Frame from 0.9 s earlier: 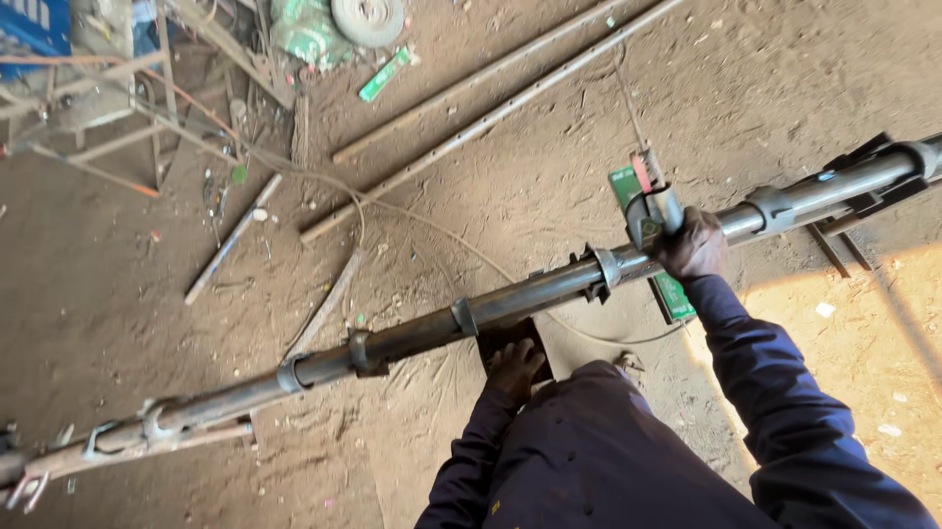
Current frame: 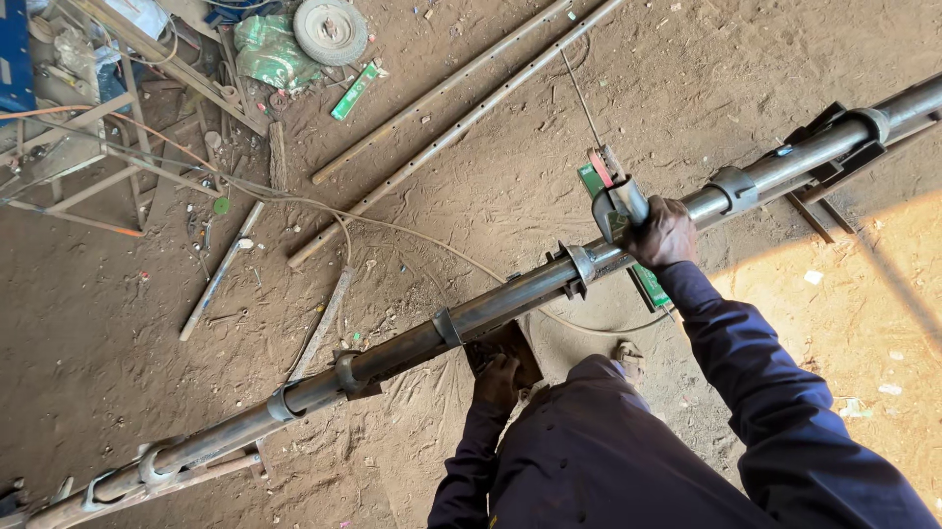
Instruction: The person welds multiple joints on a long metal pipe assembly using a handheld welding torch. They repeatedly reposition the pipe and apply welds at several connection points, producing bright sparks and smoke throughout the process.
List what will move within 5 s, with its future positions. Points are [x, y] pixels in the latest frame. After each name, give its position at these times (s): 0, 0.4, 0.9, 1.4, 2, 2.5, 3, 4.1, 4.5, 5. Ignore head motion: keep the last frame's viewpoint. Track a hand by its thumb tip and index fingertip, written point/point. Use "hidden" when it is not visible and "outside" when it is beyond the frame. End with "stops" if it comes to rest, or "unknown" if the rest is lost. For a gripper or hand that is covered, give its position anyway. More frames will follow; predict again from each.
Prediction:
left hand: [512, 376]/[516, 363] [514, 374]/[518, 364] [530, 387]/[518, 369] [521, 379]/[516, 369] [505, 381]/[496, 347] [497, 370]/[490, 344] [495, 359]/[492, 348] [496, 357]/[498, 351] [505, 311]/[504, 310] [509, 282]/[511, 273]

